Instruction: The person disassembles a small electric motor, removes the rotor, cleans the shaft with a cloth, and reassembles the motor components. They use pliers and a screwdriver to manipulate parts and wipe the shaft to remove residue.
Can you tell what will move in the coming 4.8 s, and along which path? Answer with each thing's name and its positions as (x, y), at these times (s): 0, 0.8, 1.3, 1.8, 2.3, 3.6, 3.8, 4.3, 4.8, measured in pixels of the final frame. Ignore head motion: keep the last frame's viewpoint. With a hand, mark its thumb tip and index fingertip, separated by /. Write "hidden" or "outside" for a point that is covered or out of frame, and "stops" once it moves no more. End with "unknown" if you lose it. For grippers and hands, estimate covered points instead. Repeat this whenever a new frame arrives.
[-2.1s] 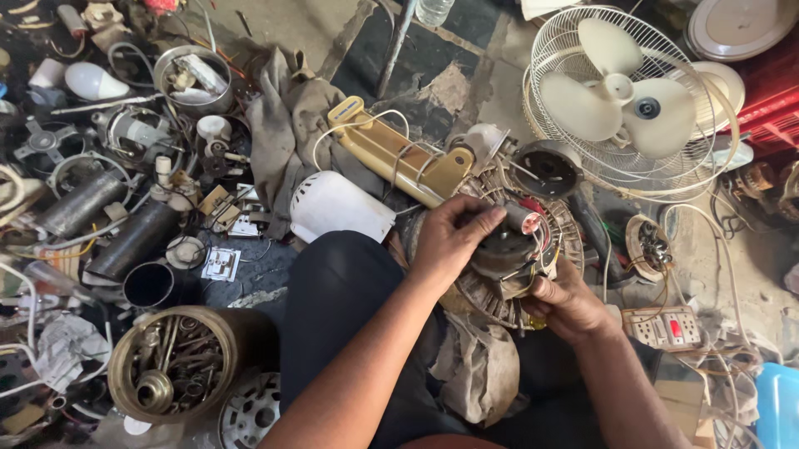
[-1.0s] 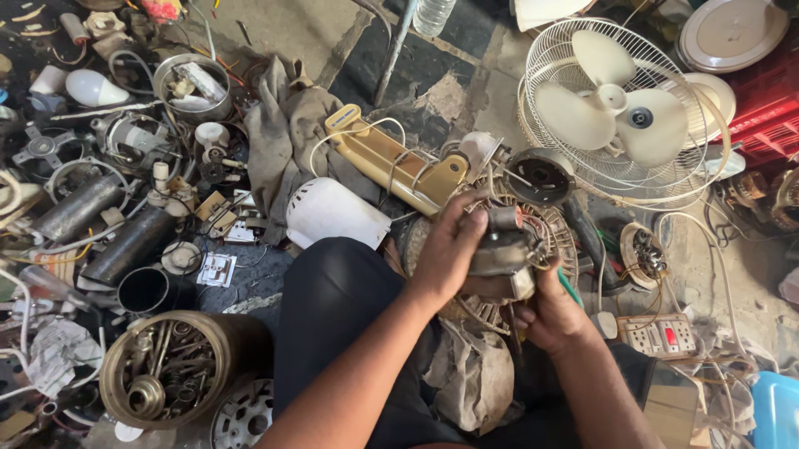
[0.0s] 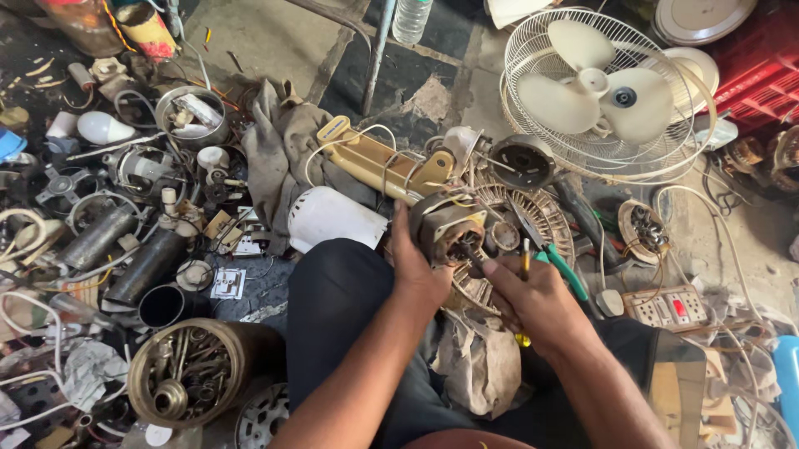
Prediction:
motor stator housing with capacitor: (447, 227) (432, 215) (427, 208) (415, 206) (419, 206) (477, 222) (499, 231) (510, 236) (505, 231)
rotor with steel shaft: (469, 247) (443, 229) (437, 218) (424, 216) (438, 224) (507, 263) hidden hidden hidden
green-handled pliers: (547, 249) (547, 249) (547, 249) (547, 249) (547, 249) (583, 238) (548, 224) (539, 164) (536, 191)
small yellow screwdriver: (523, 312) (522, 292) (523, 284) (525, 276) (526, 270) (503, 294) stops
left hand: (396, 204)/(432, 191) (383, 195)/(441, 185) (377, 193)/(428, 185) (376, 195)/(420, 176) (375, 194)/(411, 180) (490, 253)/(463, 193) (525, 275)/(473, 188) (528, 280)/(484, 187) (526, 277)/(487, 189)
right hand: (488, 266)/(480, 285) (497, 230)/(471, 242) (469, 243)/(463, 215) (449, 236)/(446, 216) (507, 263)/(521, 230) (565, 272)/(583, 220) (577, 267)/(576, 181) (568, 206)/(527, 156) (604, 205)/(554, 165)

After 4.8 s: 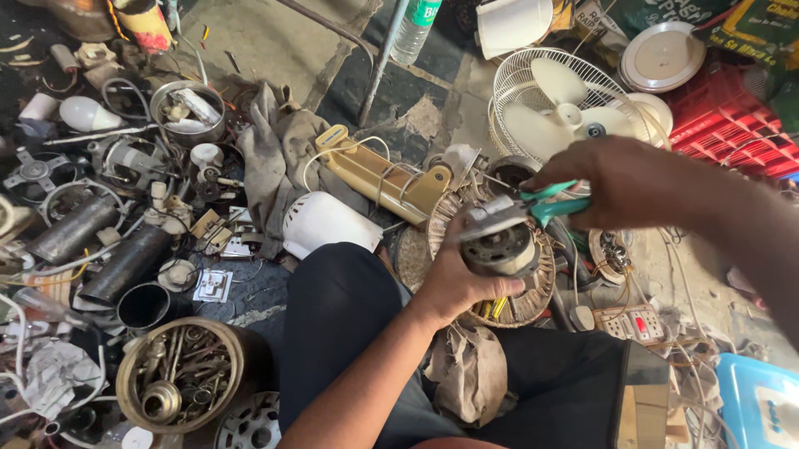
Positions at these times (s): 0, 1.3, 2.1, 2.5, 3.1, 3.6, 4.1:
motor stator housing with capacitor: (498, 244) (502, 251) (504, 256) (503, 252) (460, 227) (438, 224) (424, 222)
green-handled pliers: (531, 208) (557, 160) (574, 148) (548, 228) (554, 274) (537, 278) (537, 278)
left hand: (518, 288)/(480, 205) (518, 294)/(494, 219) (518, 296)/(499, 222) (516, 293)/(503, 224) (457, 227)/(465, 210) (392, 204)/(428, 200) (375, 200)/(426, 204)
right hand: (588, 224)/(544, 186) (568, 194)/(541, 153) (564, 179)/(549, 130) (589, 242)/(549, 205) (539, 284)/(564, 268) (475, 338)/(482, 315) (434, 368)/(428, 342)

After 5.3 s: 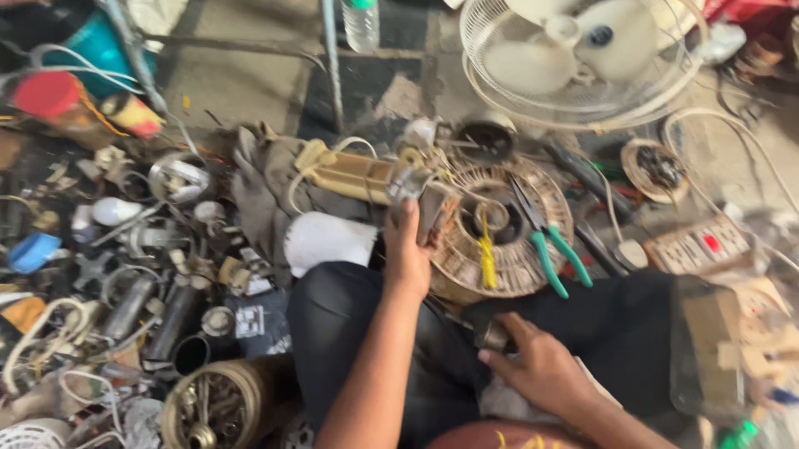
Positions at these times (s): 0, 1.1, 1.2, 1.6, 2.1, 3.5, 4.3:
motor stator housing with capacitor: (422, 207) (477, 214) stops
rotor with steel shaft: (494, 334) (573, 286) (568, 298) (545, 292) (484, 246) (495, 273) (393, 231)
stained beige rag: (518, 394) (518, 394) (518, 394) (518, 394) (518, 394) (518, 394) (509, 357)
left hand: (406, 203)/(410, 195) (507, 243)/(506, 232) (547, 255)/(553, 251) (520, 249)/(524, 256) (445, 206)/(454, 205) (468, 240)/(478, 239) (391, 235)/(355, 212)
right hand: (480, 349)/(492, 313) (604, 273)/(539, 281) (600, 281)/(540, 289) (575, 275)/(518, 290) (515, 295)/(502, 307) (516, 307)/(514, 326) (538, 367)/(541, 349)

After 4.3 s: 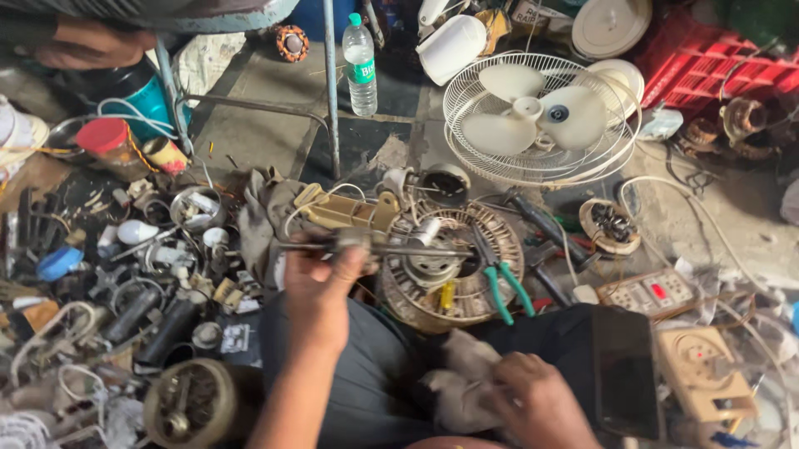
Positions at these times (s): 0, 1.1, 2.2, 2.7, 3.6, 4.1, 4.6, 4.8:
rotor with steel shaft: (356, 248) (439, 279) (417, 260) (444, 265) (441, 273) (421, 269) (430, 277) (430, 288)
stained beige rag: (467, 384) (471, 366) stops
left hand: (356, 253)/(330, 235) (461, 286)/(446, 265) (428, 260)/(408, 240) (453, 276)/(434, 243) (449, 282)/(434, 248) (411, 262)/(410, 258) (395, 265)/(414, 254) (405, 270)/(418, 265)
right hand: (494, 395)/(497, 378) (472, 324)/(482, 309) (516, 346)/(525, 305) (473, 311)/(465, 309) (477, 322)/(468, 329) (511, 310)/(495, 321) (516, 314)/(498, 323) (499, 332)/(476, 339)

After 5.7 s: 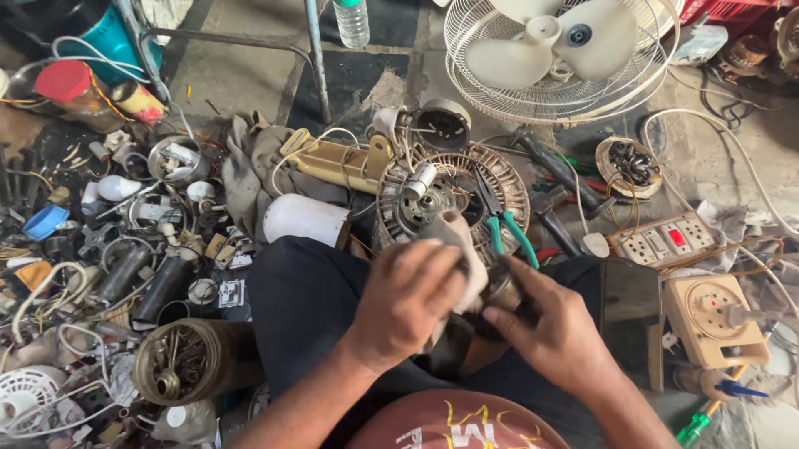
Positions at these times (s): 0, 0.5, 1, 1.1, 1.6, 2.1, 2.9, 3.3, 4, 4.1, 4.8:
rotor with steel shaft: (499, 289) (486, 341) (519, 295) (516, 292) (499, 298) (446, 251) (455, 254) (444, 255) (445, 265) stops
stained beige rag: (452, 259) (432, 278) (412, 308) (423, 328) (427, 334) stops
left hand: (443, 298)/(449, 279) (455, 328)/(465, 316) (440, 348)/(430, 345) (451, 322)/(436, 312) (470, 277)/(478, 271) (416, 237)/(426, 232) (428, 237)/(438, 231) (418, 234)/(425, 229) (422, 240)/(431, 235) (422, 242)/(431, 235) (417, 241)/(426, 241)
right hand: (490, 313)/(509, 252) (495, 321)/(477, 340) (511, 317)/(518, 274) (513, 314)/(514, 272) (496, 321)/(495, 276) (500, 300)/(512, 260) (495, 293)/(499, 276) (493, 298)/(497, 288) (486, 300)/(469, 296) (483, 296)/(468, 299) (462, 294)/(473, 276)

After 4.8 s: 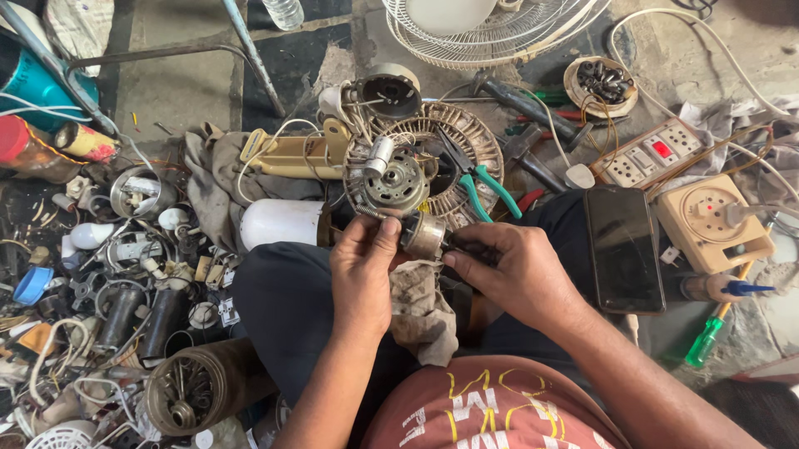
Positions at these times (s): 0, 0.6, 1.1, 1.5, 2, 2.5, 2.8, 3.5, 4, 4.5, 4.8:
rotor with steel shaft: (424, 237) (406, 229) (411, 229) (417, 237) (407, 240) (392, 238) (410, 242) (415, 241) (423, 244) (422, 242) (361, 214)
left hand: (390, 220)/(400, 217) (372, 217)/(381, 219) (375, 217)/(383, 222) (382, 225)/(388, 234) (370, 226)/(376, 229) (355, 226)/(363, 227) (374, 227)/(380, 227) (383, 232)/(387, 228) (394, 233)/(400, 227) (394, 232)/(397, 227) (326, 213)/(330, 205)
right hand: (448, 261)/(457, 240) (453, 263)/(461, 245) (444, 265)/(452, 226) (444, 264)/(454, 235) (438, 267)/(444, 243) (449, 273)/(454, 245) (442, 268)/(448, 244) (464, 259)/(461, 247) (468, 264)/(463, 273) (464, 259)/(467, 282) (475, 266)/(463, 272)

